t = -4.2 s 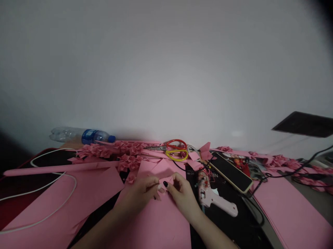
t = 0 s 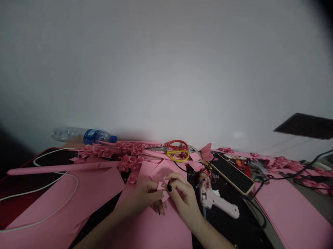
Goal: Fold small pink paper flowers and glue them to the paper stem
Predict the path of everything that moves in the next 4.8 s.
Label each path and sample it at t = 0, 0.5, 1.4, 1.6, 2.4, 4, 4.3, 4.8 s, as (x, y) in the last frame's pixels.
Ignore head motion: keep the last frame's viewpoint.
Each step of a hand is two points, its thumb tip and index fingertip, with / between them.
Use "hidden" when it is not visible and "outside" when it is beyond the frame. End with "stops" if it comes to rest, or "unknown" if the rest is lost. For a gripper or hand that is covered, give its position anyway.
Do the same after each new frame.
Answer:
small folded pink paper: (163, 191) (162, 188) (164, 188) (164, 187) (165, 199) (163, 186) stops
left hand: (172, 193)/(165, 206) (171, 193)/(164, 204) (170, 187)/(164, 198) (170, 189)/(164, 199) (172, 201)/(165, 211) (160, 180)/(160, 196) (162, 183)/(158, 193) (162, 187)/(160, 192)
right hand: (169, 186)/(166, 196) (174, 185)/(161, 189) (176, 182)/(163, 188) (176, 180)/(170, 178) (163, 189)/(174, 201) (165, 185)/(171, 191) (165, 185)/(168, 191) (163, 188)/(166, 194)

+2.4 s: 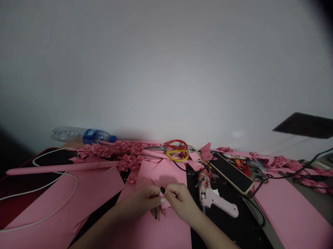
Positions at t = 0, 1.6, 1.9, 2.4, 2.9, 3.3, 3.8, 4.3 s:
small folded pink paper: (164, 199) (163, 185) (163, 185) (163, 186) (162, 184) (161, 185) (161, 187) (161, 189)
left hand: (171, 200)/(165, 211) (159, 179)/(159, 195) (161, 182)/(158, 192) (161, 187)/(159, 191) (159, 184)/(154, 184) (163, 188)/(161, 174) (162, 195)/(163, 174) (162, 195)/(166, 178)
right hand: (162, 188)/(173, 201) (164, 185)/(170, 190) (164, 185)/(167, 191) (163, 188)/(165, 193) (163, 181)/(168, 191) (166, 179)/(170, 192) (165, 181)/(170, 192) (162, 184)/(171, 193)

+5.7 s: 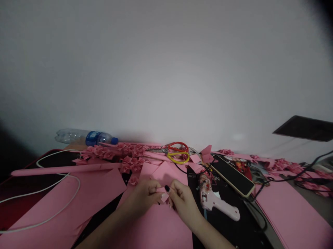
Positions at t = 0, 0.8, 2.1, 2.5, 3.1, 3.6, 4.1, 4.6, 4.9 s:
small folded pink paper: (163, 193) (163, 186) (164, 188) (161, 186) (160, 184) (162, 184) (164, 191) stops
left hand: (165, 196)/(160, 200) (167, 185)/(163, 191) (169, 183)/(165, 192) (165, 180)/(162, 186) (166, 184)/(165, 182) (168, 186)/(166, 189) (170, 195)/(160, 204) (170, 191)/(162, 203) (169, 191)/(161, 202)
right hand: (166, 185)/(172, 199) (171, 187)/(164, 171) (171, 185)/(168, 191) (171, 190)/(160, 184) (173, 191)/(159, 183) (169, 184)/(168, 173) (166, 186)/(173, 198) (168, 189)/(159, 177) (169, 189)/(159, 181)

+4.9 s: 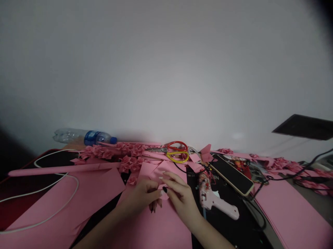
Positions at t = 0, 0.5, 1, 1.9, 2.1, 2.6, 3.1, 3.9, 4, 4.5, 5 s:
small folded pink paper: (163, 192) (165, 197) (163, 191) (164, 194) (164, 196) (165, 196) (165, 202) (163, 183) (163, 184) (164, 191) (165, 188)
left hand: (168, 190)/(160, 202) (168, 199)/(162, 209) (168, 190)/(161, 199) (172, 195)/(164, 204) (172, 197)/(165, 206) (167, 197)/(158, 208) (165, 206)/(160, 213) (169, 187)/(166, 190) (171, 191)/(168, 191) (172, 197)/(168, 201) (172, 193)/(167, 200)
right hand: (168, 189)/(158, 180) (162, 188)/(166, 194) (168, 185)/(158, 191) (164, 184)/(171, 193) (163, 186)/(172, 199) (165, 185)/(170, 196) (163, 190)/(172, 202) (171, 182)/(168, 181) (170, 182)/(168, 182) (166, 185)/(169, 192) (171, 180)/(169, 188)

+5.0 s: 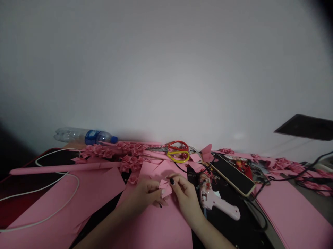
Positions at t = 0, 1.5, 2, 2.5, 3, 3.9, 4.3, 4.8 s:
small folded pink paper: (165, 188) (165, 193) (164, 189) (164, 190) (165, 199) (165, 193) (163, 194) (163, 196)
left hand: (172, 192)/(168, 200) (173, 197)/(167, 207) (170, 192)/(167, 201) (170, 193)/(166, 200) (171, 203)/(168, 212) (167, 194)/(161, 210) (162, 202)/(155, 206) (165, 205)/(155, 208)
right hand: (171, 180)/(169, 188) (167, 182)/(167, 195) (175, 182)/(161, 191) (175, 182)/(161, 192) (163, 188)/(174, 200) (176, 181)/(180, 195) (163, 194)/(171, 205) (162, 197)/(171, 208)

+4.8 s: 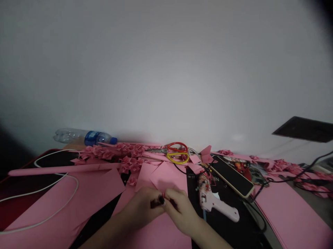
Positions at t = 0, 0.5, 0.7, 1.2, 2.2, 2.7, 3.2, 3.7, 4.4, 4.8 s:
small folded pink paper: (163, 197) (165, 188) (165, 187) (162, 186) (159, 186) (158, 184) (160, 188) (164, 196) (165, 205) (165, 207)
left hand: (164, 206)/(155, 210) (164, 193)/(157, 200) (162, 187)/(158, 184) (166, 185)/(165, 189) (163, 179)/(161, 186) (163, 180)/(163, 183) (166, 188)/(163, 185) (167, 200)/(168, 183) (166, 206)/(169, 178) (168, 207)/(172, 184)
right hand: (162, 198)/(170, 209) (169, 183)/(173, 198) (169, 183)/(171, 197) (169, 186)/(166, 184) (169, 193)/(157, 177) (170, 196)/(156, 177) (168, 188)/(163, 182) (166, 186)/(173, 196) (161, 195)/(161, 197) (159, 195)/(163, 202)

